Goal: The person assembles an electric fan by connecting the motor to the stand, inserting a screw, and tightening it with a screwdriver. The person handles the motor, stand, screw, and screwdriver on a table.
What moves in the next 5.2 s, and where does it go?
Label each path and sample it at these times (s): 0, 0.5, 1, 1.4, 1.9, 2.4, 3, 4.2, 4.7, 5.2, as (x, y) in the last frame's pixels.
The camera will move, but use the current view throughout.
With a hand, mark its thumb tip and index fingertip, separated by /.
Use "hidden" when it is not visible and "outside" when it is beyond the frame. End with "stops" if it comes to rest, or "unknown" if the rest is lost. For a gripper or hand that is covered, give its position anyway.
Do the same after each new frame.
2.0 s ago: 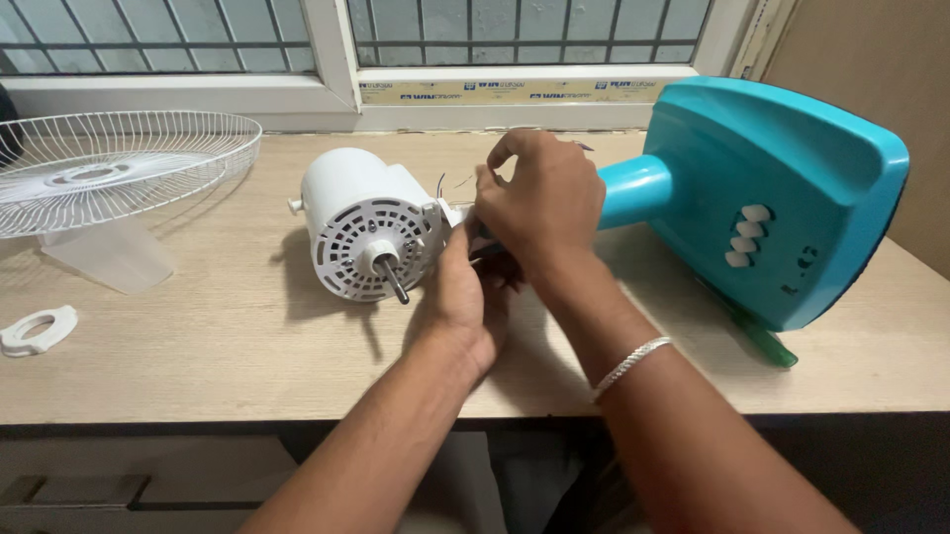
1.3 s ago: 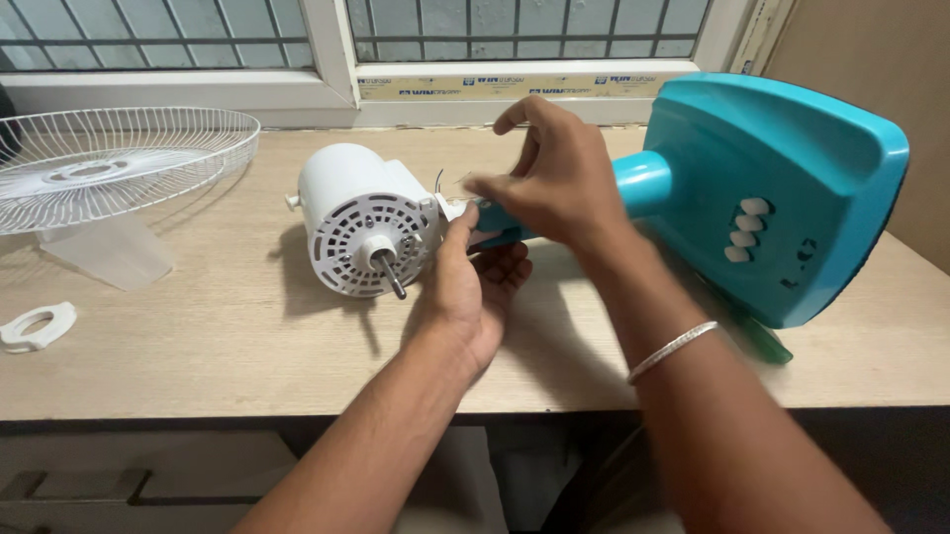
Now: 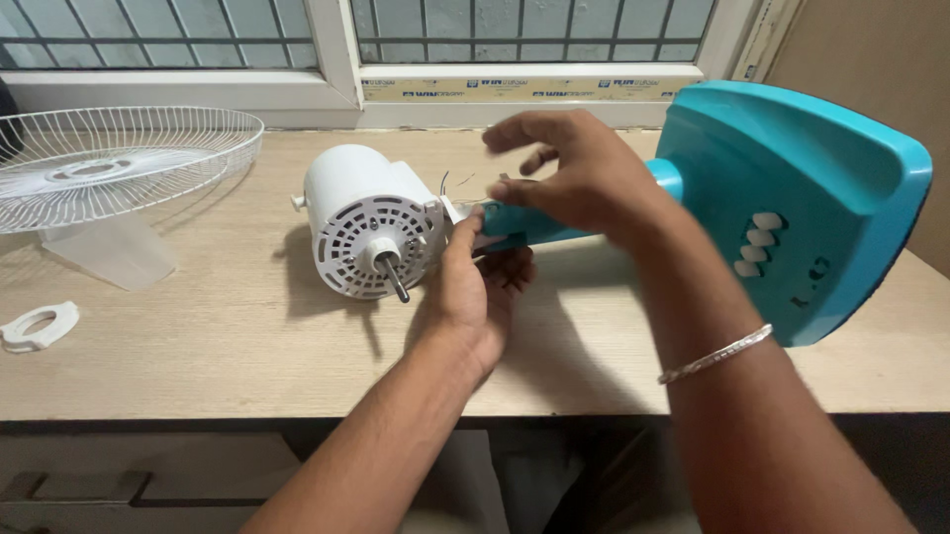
turquoise fan stand with white motor: (646, 184) (626, 203) (646, 188) (636, 195) (649, 183) (627, 199) (649, 181) (636, 198) stops
right hand: (491, 194)/(493, 137) (484, 183)/(507, 155) (500, 209)/(501, 156) (479, 185)/(502, 157) (513, 196)/(486, 175) (483, 182)/(509, 150) (514, 199)/(489, 173) (484, 204)/(521, 140) (472, 192)/(507, 163) (482, 189)/(523, 147)

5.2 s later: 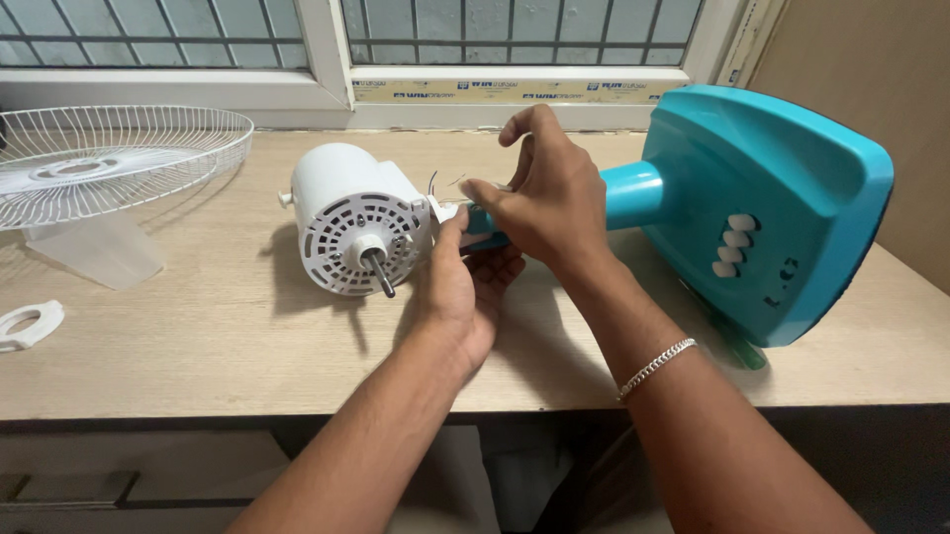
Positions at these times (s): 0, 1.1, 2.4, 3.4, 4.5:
turquoise fan stand with white motor: (616, 197) (627, 184) (616, 195) (589, 220) (573, 206)
left hand: (460, 211)/(489, 219) (458, 210)/(484, 221) (462, 210)/(487, 221) (459, 212)/(478, 223) (449, 210)/(458, 226)
right hand: (470, 187)/(510, 147) (483, 203)/(463, 181) (460, 186)/(485, 153) (500, 222)/(464, 181) (572, 272)/(552, 182)

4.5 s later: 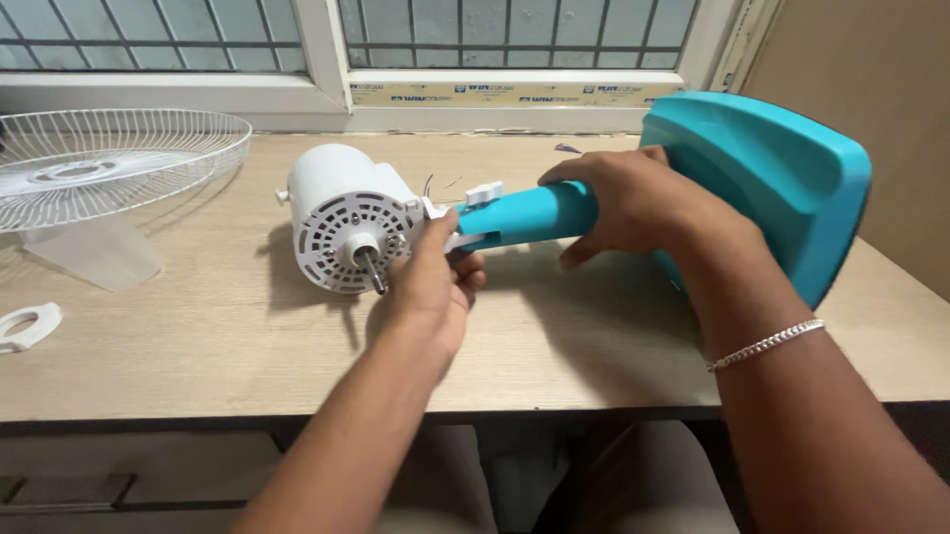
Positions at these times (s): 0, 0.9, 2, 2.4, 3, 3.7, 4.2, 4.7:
turquoise fan stand with white motor: (572, 209) (567, 209) (546, 210) (547, 205) (556, 207) (549, 203) (553, 201) (576, 206)
left hand: (449, 213)/(457, 229) (449, 230)/(445, 267) (475, 277)/(421, 230) (443, 269)/(413, 237) (429, 271)/(431, 220) (434, 273)/(431, 223) (437, 273)/(431, 215) (508, 251)/(507, 275)
right hand: (570, 275)/(550, 185) (591, 248)/(532, 179) (544, 259)/(525, 190) (556, 220)/(533, 199) (536, 218)/(517, 195) (535, 216)/(514, 189) (540, 232)/(511, 187) (607, 256)/(601, 237)

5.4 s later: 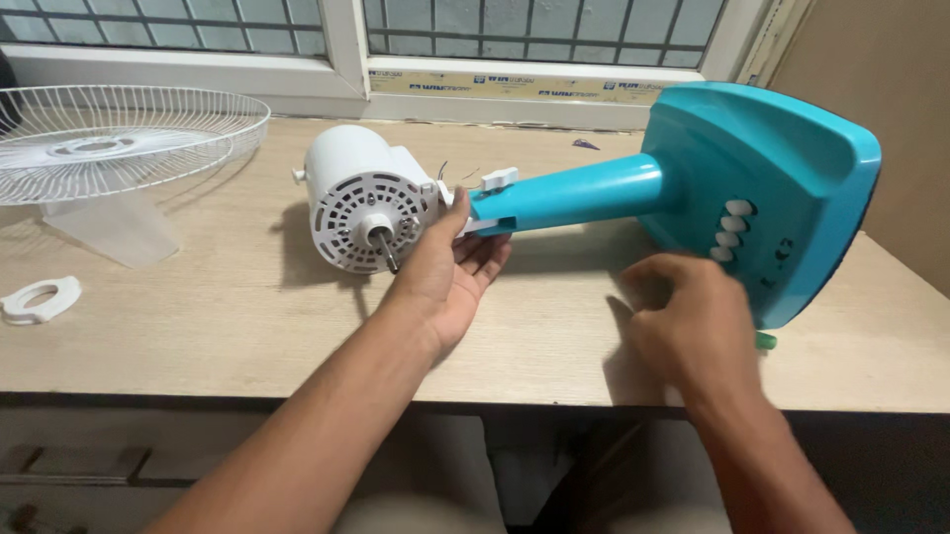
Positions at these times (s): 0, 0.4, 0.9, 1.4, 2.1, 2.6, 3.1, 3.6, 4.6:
turquoise fan stand with white motor: (589, 193) (586, 192) (589, 195) (588, 191) (584, 164) (577, 104) (551, 159) (540, 175) (554, 125)
white wing knob screw: (499, 178) (499, 178) (499, 178) (499, 178) (506, 131) hidden hidden hidden (501, 165)
left hand: (461, 191)/(478, 205) (466, 200)/(478, 212) (486, 218)/(502, 229) (420, 276)/(385, 198) (382, 135)/(394, 147) (376, 34)/(388, 75) (393, 91)/(392, 113) (386, 158)/(396, 175) (352, 60)/(367, 84)
right hand: (623, 306)/(629, 276) (628, 313)/(620, 287) (578, 280)/(592, 258) (601, 210)/(603, 211) (587, 165)/(584, 163) (620, 68)/(599, 96) (577, 132)/(573, 167) (565, 144)/(562, 177) (590, 104)/(581, 111)

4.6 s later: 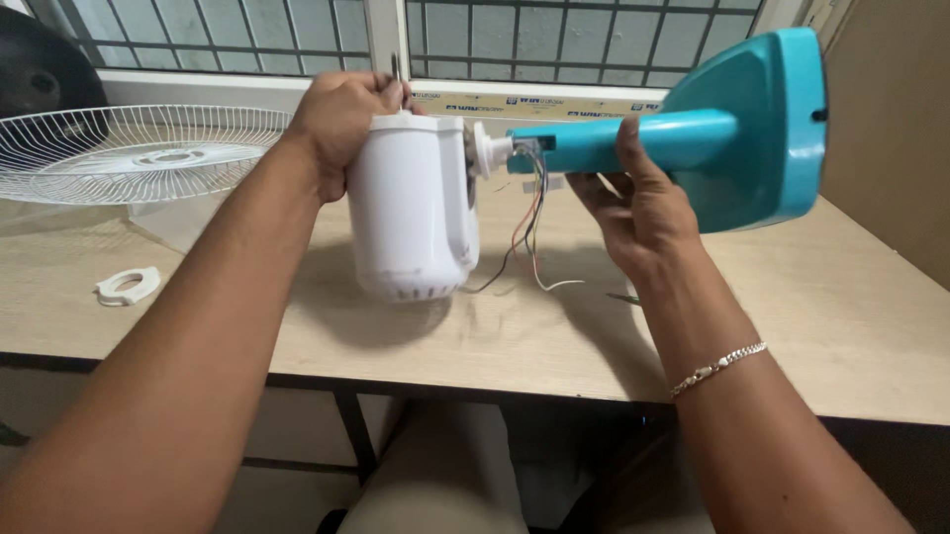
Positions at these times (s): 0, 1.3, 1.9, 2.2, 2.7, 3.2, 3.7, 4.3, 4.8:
turquoise fan stand with white motor: (594, 147) (605, 151) (617, 153) (617, 153) (617, 153) (617, 153) (623, 156) (629, 153) (635, 130)
white wing knob screw: (540, 184) (556, 171) (556, 172) (556, 172) (556, 172) (556, 172) (554, 175) (578, 184) (577, 166)
left hand: (404, 86)/(416, 108) (413, 90)/(398, 94) (467, 104)/(474, 91) (503, 126)/(515, 105) (533, 235)/(522, 232) (545, 193)/(554, 204) (440, 184)/(405, 141) (484, 230)/(395, 147) (487, 239)/(415, 147)
right hand: (628, 128)/(616, 135) (643, 154)/(630, 176) (585, 218)/(598, 210) (503, 224)/(506, 196) (749, 20)/(729, 25) (700, 101)/(749, 74) (690, 81)/(736, 88) (717, 63)/(710, 147) (709, 78)/(713, 98)

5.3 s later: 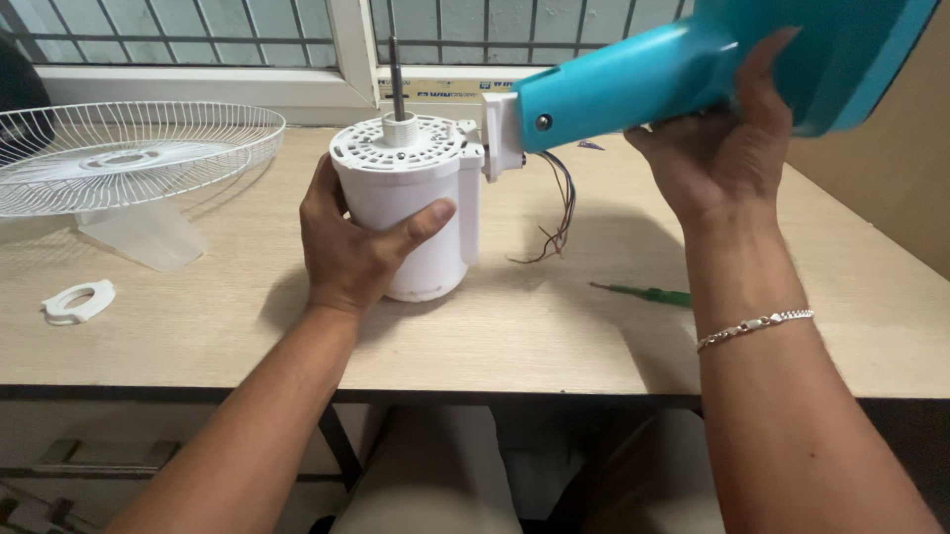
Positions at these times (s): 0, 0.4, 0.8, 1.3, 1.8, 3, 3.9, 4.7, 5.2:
turquoise fan stand with white motor: (616, 88) (615, 87) (597, 102) (591, 130) (564, 124) (551, 96) (601, 100) (524, 113) (484, 120)
white wing knob screw: (543, 110) (534, 73) (503, 110) (529, 150) (549, 116) (569, 133) (624, 104) hidden hidden
left hand: (444, 211)/(381, 145) (439, 196)/(373, 148) (396, 166)/(353, 150) (423, 175)/(339, 139) (491, 226)/(348, 160) (572, 286)/(424, 136) (447, 94)/(464, 36) (496, 138)/(524, 90) (484, 154)/(481, 103)
right hand: (765, 58)/(703, 45) (737, 41)/(723, 48) (720, 39)/(688, 25) (702, 97)/(666, 99) (663, 88)/(634, 137) (601, 88)/(594, 119) (562, 214)/(700, 112) (638, 197)/(698, 122) (659, 219)/(705, 82)

